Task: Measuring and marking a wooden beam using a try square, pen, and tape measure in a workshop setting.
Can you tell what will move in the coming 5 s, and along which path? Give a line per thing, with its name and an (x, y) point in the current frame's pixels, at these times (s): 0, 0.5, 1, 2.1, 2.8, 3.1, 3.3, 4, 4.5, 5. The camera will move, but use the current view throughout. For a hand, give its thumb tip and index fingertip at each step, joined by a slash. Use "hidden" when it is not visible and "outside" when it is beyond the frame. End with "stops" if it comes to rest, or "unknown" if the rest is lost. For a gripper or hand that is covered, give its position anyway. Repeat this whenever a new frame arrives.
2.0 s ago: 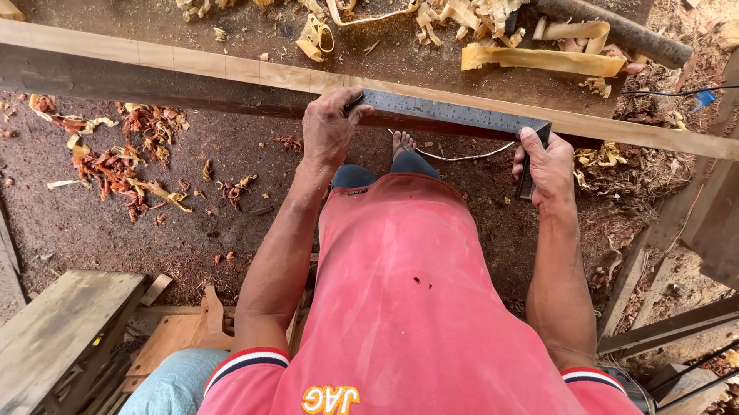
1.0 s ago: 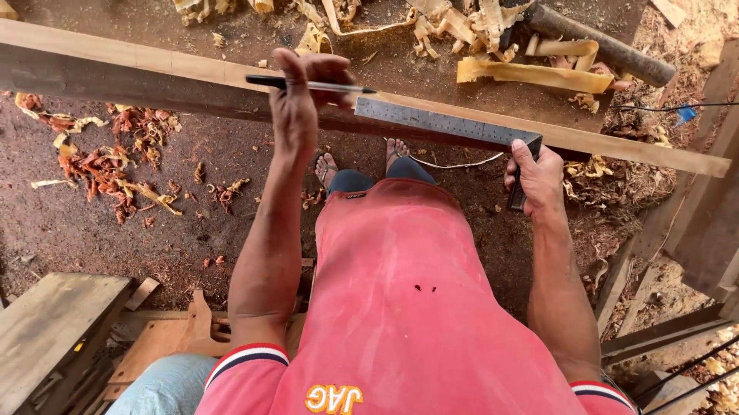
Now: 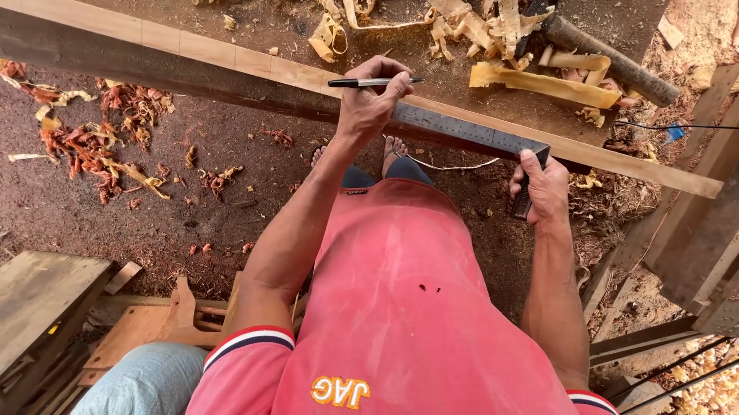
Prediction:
metal try square with black handle: (480, 135) (481, 136) (481, 137) (482, 137) (483, 137) (483, 137) (481, 137) (484, 137) (501, 153) (479, 142)
ballpoint pen with black cap: (374, 82) (391, 80) (395, 65) (408, 86) (399, 77) (421, 91) (449, 93) (461, 101) (430, 180) (449, 184)
left hand: (410, 75)/(409, 76) (434, 75)/(427, 77) (443, 50)/(432, 59) (428, 77)/(420, 99) (430, 64)/(423, 86) (464, 81)/(455, 87) (471, 88)/(465, 108) (479, 95)/(473, 111) (428, 181)/(433, 172) (451, 193)/(456, 202)
right hand: (524, 152)/(524, 158) (522, 150)/(523, 162) (521, 151)/(522, 162) (522, 151)/(523, 162) (523, 150)/(522, 162) (524, 149)/(522, 161) (522, 151)/(521, 161) (523, 148)/(522, 162) (526, 148)/(530, 166) (545, 127)/(523, 112)

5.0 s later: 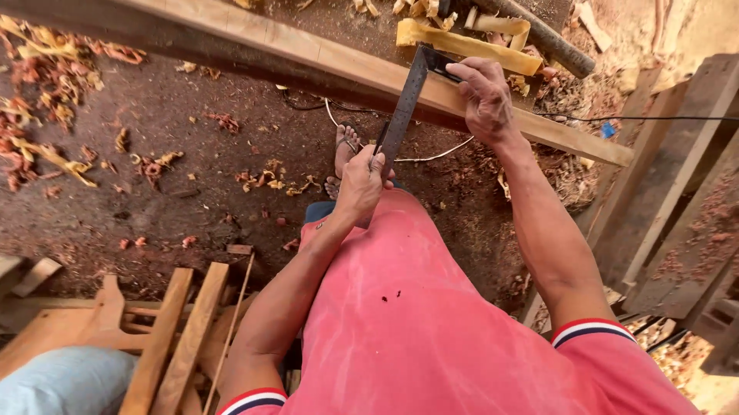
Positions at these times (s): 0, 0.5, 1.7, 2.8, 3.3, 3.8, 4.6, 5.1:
metal try square with black handle: (408, 98) (398, 120) (400, 122) (360, 94) (357, 101) (394, 95) (483, 129) (500, 118)
ballpoint pen with black cap: (379, 143) (288, 174) (361, 123) (326, 91) (316, 120) (327, 126) (292, 76) (355, 71)
left hand: (380, 152)/(388, 164) (302, 178)/(321, 181) (377, 110)/(387, 110) (333, 75)/(341, 66) (321, 101)/(330, 98) (363, 113)/(343, 105) (318, 71)/(329, 57) (402, 101)/(390, 74)
right hand: (473, 87)/(449, 67) (458, 87)/(441, 73) (463, 90)/(443, 74) (425, 76)/(398, 54) (422, 76)/(396, 58) (440, 71)/(442, 45) (527, 149)/(527, 157) (539, 135)/(539, 147)

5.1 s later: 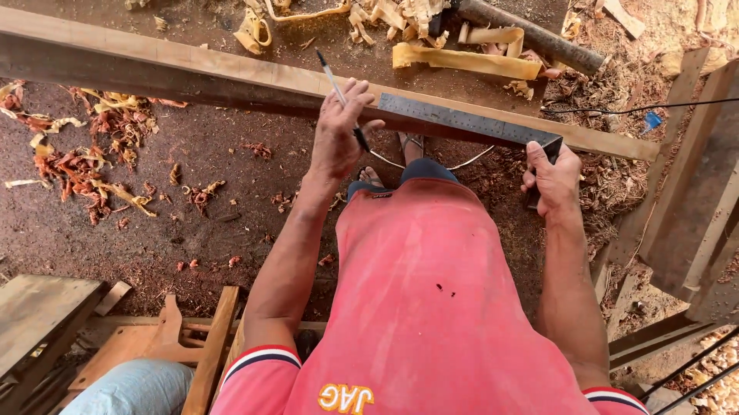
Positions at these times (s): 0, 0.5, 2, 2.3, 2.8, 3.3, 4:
ballpoint pen with black cap: (342, 99) (364, 94) (356, 87) (349, 52) (337, 45) (403, 78) (407, 84)
left hand: (388, 122)/(375, 98) (401, 115)/(395, 103) (392, 104)/(393, 97) (322, 44)/(364, 26) (372, 30)/(373, 22) (422, 72)/(418, 91) (423, 78)/(420, 93)
right hand: (532, 140)/(534, 152) (543, 144)/(551, 154) stops

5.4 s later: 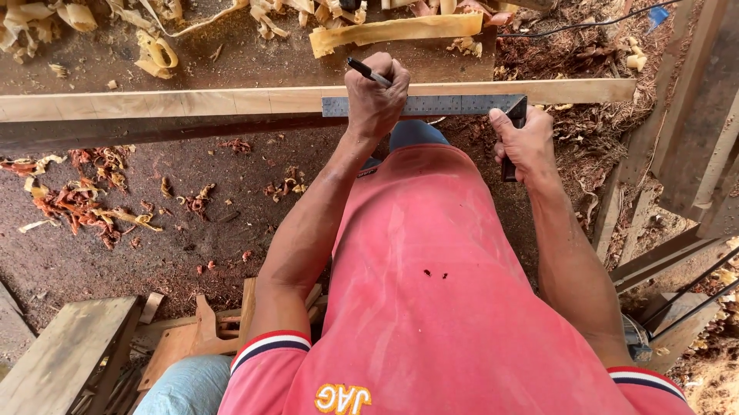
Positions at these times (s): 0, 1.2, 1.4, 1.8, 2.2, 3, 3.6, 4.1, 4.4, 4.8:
metal try square with black handle: (450, 105) (427, 131) (417, 104) (442, 104) (418, 120) (411, 115) (412, 111) (413, 109) (412, 109) (406, 120)
ballpoint pen with black cap: (374, 76) (357, 159) (347, 148) (370, 163) (394, 179) (375, 145) (387, 118) (392, 120) (394, 130) (362, 163)
left hand: (396, 64)/(393, 88) (370, 168)/(371, 165) (365, 159)/(369, 152) (425, 190)/(417, 174) (407, 185)/(407, 171) (383, 124)/(380, 121) (392, 105)/(393, 100) (396, 108)/(397, 105) (400, 117)/(401, 114) (363, 149)/(367, 146)
right hand: (490, 108)/(504, 123) (477, 132)/(490, 113) (484, 88)/(478, 69) (489, 89)/(476, 71) (465, 85)/(446, 73) (468, 65)/(441, 57) (473, 65)/(439, 57) (474, 65)/(439, 59) (472, 65)/(438, 59) (466, 65)/(434, 61)

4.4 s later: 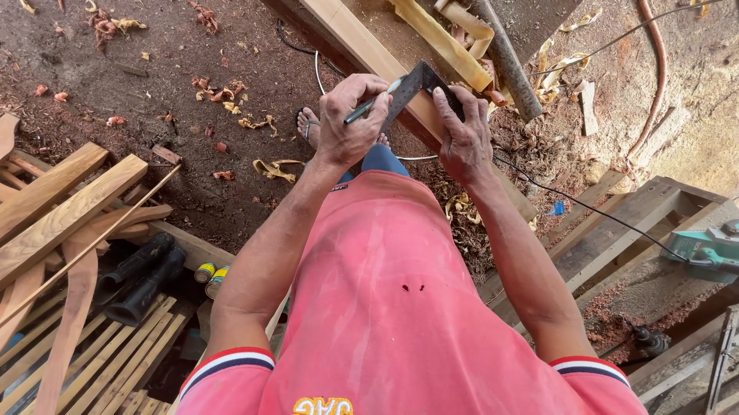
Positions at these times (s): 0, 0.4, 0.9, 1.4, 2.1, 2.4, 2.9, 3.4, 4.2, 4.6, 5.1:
metal try square with black handle: (391, 110) (380, 113) (347, 85) (351, 78) (351, 76) (343, 85) (357, 120) (338, 149) outside outside outside
ballpoint pen with black cap: (372, 101) (327, 100) (280, 83) (297, 53) (325, 45) (281, 65) (219, 149) (299, 194) outside outside outside
left hand: (384, 95)/(387, 94) (337, 89)/(342, 90) (290, 71)/(296, 72) (308, 40)/(315, 42) (336, 36)/(341, 40) (290, 50)/(301, 48) (219, 130)/(240, 132) (326, 192)/(323, 192) outside outside outside
right hand: (453, 119)/(439, 89) (450, 114)/(435, 88) (419, 85)/(401, 55) (422, 87)/(402, 52) (421, 87)/(401, 51) (421, 87)/(401, 51) (406, 98)/(423, 79) (369, 142)/(372, 115) (316, 87)/(349, 43) (296, 77)/(336, 33) (260, 50)/outside

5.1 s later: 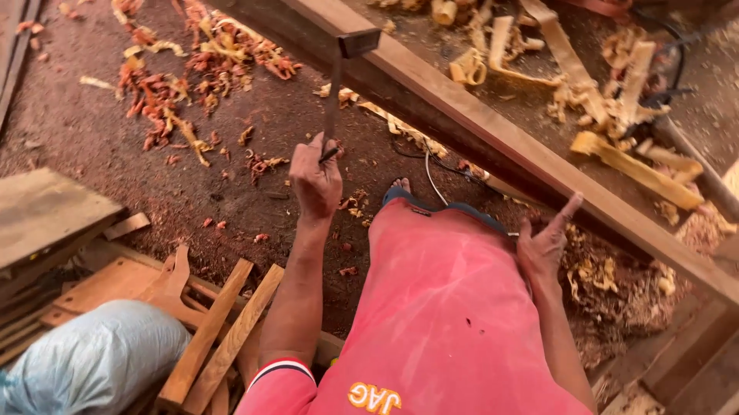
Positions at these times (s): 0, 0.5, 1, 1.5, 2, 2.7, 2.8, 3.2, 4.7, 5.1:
metal try square with black handle: (334, 92) (327, 99) (326, 102) (326, 107) (315, 107) (316, 107) (327, 108) (335, 110) (695, 276) (695, 278)
ballpoint pen with black cap: (328, 156) (330, 146) (331, 146) (335, 145) (326, 141) (327, 139) (337, 141) (335, 150) (648, 202) (669, 204)
left hand: (329, 142)/(328, 135) (333, 141)/(338, 148) (336, 140)/(338, 154) (338, 142)/(343, 156) (334, 138)/(338, 142) (335, 136)/(332, 133) (338, 142)/(335, 133) (339, 145)/(340, 142) (673, 207)/(652, 207) (697, 205)/(683, 210)
right hand: (520, 220)/(583, 191) (431, 157)/(445, 144) (421, 151)/(445, 94) (419, 149)/(439, 91) (469, 174)/(508, 131) (534, 205)/(598, 201) (558, 217)/(624, 227) (545, 227)/(608, 214) outside/(735, 315) outside/(737, 313)

